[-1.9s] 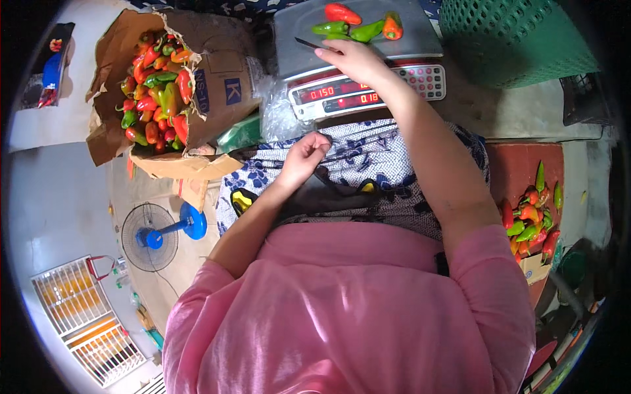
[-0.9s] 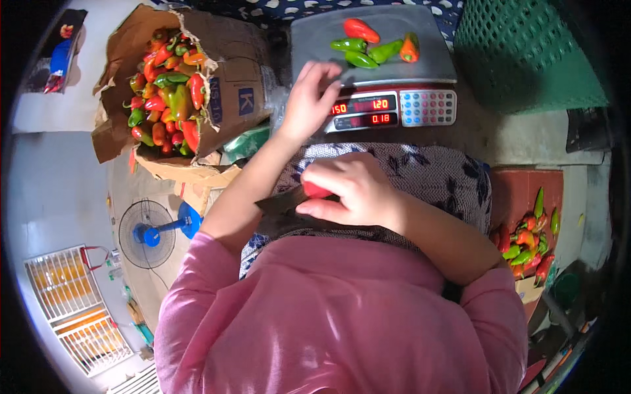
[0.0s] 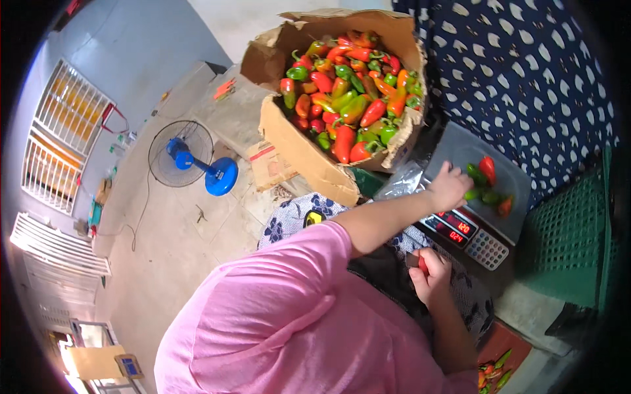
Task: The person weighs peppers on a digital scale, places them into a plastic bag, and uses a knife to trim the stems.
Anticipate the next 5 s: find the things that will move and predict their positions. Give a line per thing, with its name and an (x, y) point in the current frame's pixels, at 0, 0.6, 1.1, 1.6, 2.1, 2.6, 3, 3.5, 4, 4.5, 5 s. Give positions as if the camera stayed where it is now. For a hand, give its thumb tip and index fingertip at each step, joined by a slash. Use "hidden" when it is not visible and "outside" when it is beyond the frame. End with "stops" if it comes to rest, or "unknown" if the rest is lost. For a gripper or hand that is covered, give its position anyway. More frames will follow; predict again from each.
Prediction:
red-handled knife: (418, 262) (431, 271) (408, 268) (398, 271) (391, 273) (397, 273) (457, 252) (471, 242) (494, 273) (503, 286) hidden
small red pepper: hidden hidden (441, 139) (480, 194) (480, 194) (476, 194) (473, 184) (465, 223) (460, 207) (480, 204) (480, 204)
green pepper: (471, 194) (359, 81) hidden hidden hidden hidden hidden hidden hidden hidden hidden
left hand: (463, 202)/(468, 188) (363, 96)/(352, 75) (449, 157)/(452, 136) (437, 265)/(441, 256) (371, 279)/(374, 276) (455, 191)/(473, 186) (465, 191)/(463, 173) (457, 231)/(458, 218) (462, 219)/(461, 197) (444, 180)/(449, 156) (408, 207)/(412, 184)
right hand: (406, 269)/(415, 259) (417, 278)/(424, 268) (398, 279)/(410, 267) (389, 284)/(403, 272) (382, 284)/(396, 274) (388, 285)/(404, 272) (444, 257)/(451, 251) (465, 248)/(472, 244) (524, 282)/(522, 279) (497, 288)/(510, 276) (490, 239)/(493, 230)

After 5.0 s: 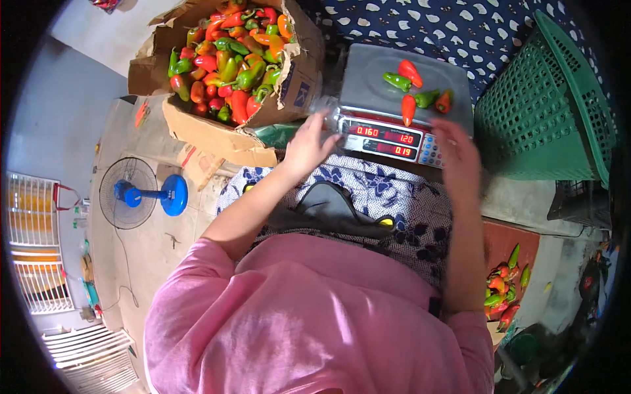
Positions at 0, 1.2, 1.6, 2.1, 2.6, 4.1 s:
clear plastic bag: (326, 112) (377, 133) (376, 150) (378, 153) (383, 158) (371, 128)
left hand: (335, 141)/(330, 117) (363, 137)/(365, 118) (364, 144)/(366, 125) (363, 142)/(355, 137) (369, 139)/(362, 139) (360, 168)/(349, 142)
right hand: (435, 137)/(435, 128) (390, 141)/(396, 119) (391, 142)/(395, 141) (397, 137)/(399, 139) (396, 138)/(394, 149) (412, 126)/(403, 131)

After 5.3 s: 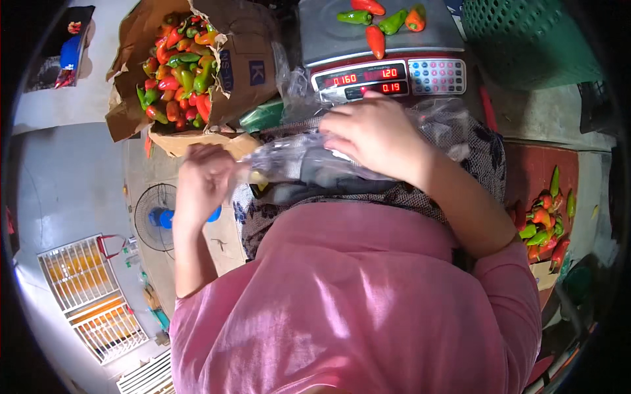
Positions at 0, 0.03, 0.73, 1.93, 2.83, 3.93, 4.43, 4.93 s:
clear plastic bag: (330, 153) (325, 147) (258, 123) (268, 116) (285, 105) (375, 71) (398, 73) (401, 71)
left hand: (252, 172)/(237, 173) (239, 171)/(225, 174) (171, 175)/(164, 181) (188, 173)/(184, 177) (251, 170)/(221, 136) (316, 111)/(316, 121) (330, 115)/(326, 109) (317, 116)/(323, 113)
right hand: (328, 146)/(329, 135) (331, 144)/(334, 132) (351, 105)/(342, 94) (354, 81)/(350, 82) (333, 121)/(331, 117) (339, 93)/(341, 99) (334, 100)/(334, 106) (326, 118)/(333, 122)

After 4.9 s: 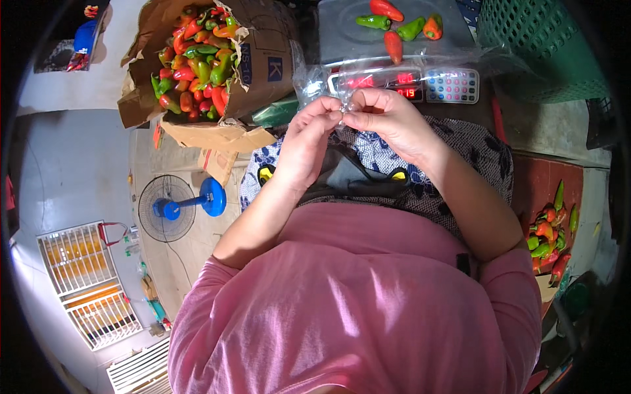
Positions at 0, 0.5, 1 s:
clear plastic bag: (419, 77) (428, 86) (421, 79)
left hand: (335, 115)/(341, 112) (342, 116)/(344, 113) (320, 103)/(328, 110)

